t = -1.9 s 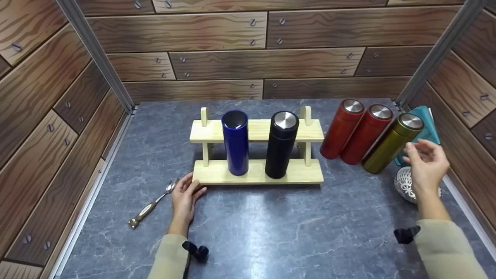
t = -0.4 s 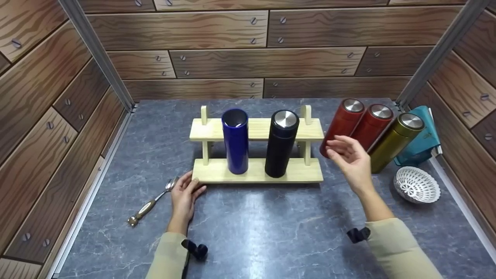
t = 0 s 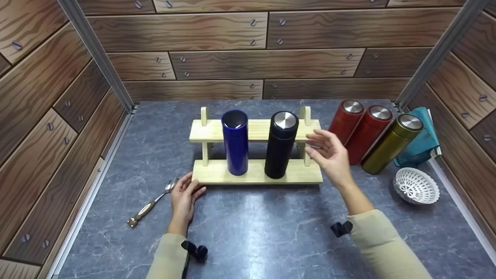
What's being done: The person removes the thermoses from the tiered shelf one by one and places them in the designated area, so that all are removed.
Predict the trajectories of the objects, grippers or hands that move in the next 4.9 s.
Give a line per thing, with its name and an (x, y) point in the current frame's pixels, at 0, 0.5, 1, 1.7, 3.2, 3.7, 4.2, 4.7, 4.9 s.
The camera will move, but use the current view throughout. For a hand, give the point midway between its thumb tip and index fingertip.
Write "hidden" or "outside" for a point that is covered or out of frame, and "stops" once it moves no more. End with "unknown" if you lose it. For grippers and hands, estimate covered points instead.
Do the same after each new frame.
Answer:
black thermos with silver lid: (281, 145) (281, 145) (280, 145) (285, 149) (334, 151) (346, 146) (346, 149) stops
right hand: (316, 144) (299, 134) (290, 132) (295, 135) (348, 137) (361, 134) (360, 135) stops

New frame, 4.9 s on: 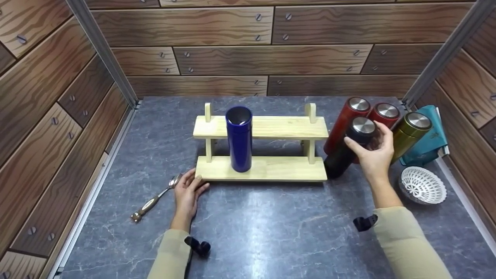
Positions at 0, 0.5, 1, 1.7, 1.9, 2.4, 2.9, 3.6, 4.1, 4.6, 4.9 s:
right hand: (364, 134) (361, 136) (362, 138) (368, 151) (368, 155) (353, 163) (322, 162) (290, 156) (271, 148) (262, 133) (256, 129)

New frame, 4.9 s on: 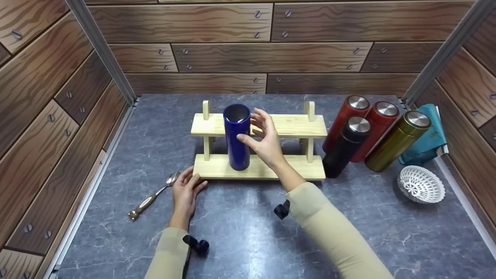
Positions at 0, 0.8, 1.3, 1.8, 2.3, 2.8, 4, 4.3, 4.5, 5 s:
blue thermos: (238, 137) (240, 141) (249, 142) (262, 144) (280, 148) (302, 153) (356, 174) (369, 173) (374, 168) (372, 159)
right hand: (254, 127) (247, 129) (256, 130) (271, 132) (290, 136) (314, 144) (371, 165) (386, 164) (391, 159) (390, 151)

